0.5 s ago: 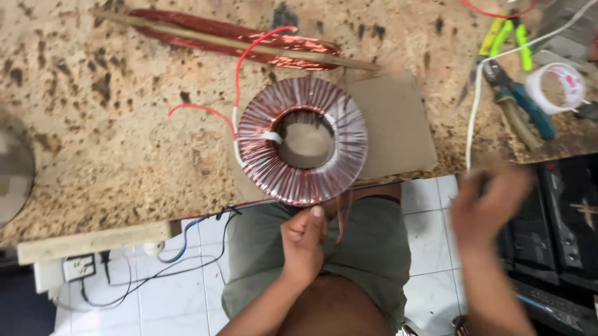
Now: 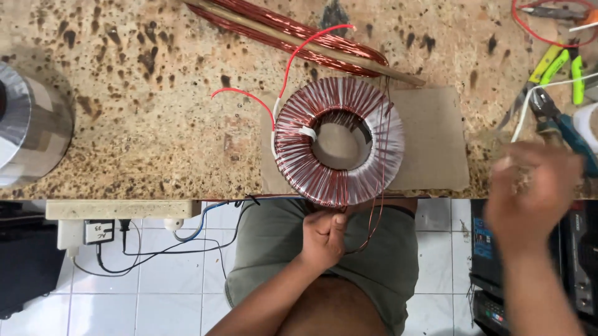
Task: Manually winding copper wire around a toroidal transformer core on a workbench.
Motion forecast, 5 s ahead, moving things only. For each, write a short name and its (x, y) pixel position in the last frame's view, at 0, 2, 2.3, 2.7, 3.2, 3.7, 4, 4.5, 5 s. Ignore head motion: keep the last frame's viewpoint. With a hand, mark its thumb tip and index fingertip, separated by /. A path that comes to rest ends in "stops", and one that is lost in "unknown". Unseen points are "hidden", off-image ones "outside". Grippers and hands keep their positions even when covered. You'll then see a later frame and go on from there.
pliers with teal and tan handles: (555, 126) (587, 141) (557, 150) (504, 165) (471, 189) (381, 194) (366, 199) (317, 181) (414, 96)
left hand: (339, 216)/(330, 236) (332, 214)/(322, 223) (331, 212)/(326, 219) (331, 209)/(326, 217) (333, 211)/(323, 222) (337, 213)/(324, 224) (337, 213)/(325, 223) (335, 212)/(335, 215) (334, 214)/(341, 204)
right hand: (507, 156)/(507, 152) outside unknown

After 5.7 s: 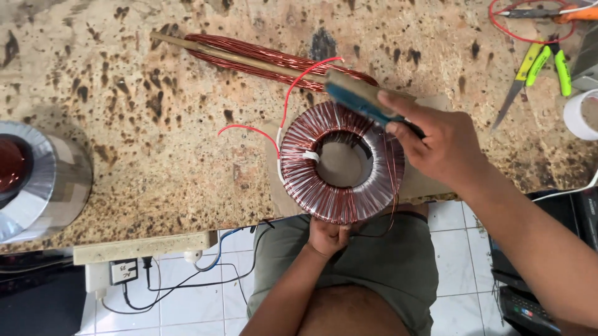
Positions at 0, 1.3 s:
pliers with teal and tan handles: (374, 105) (455, 126)
right hand: (394, 127)/(386, 102) (427, 198)/(426, 180)

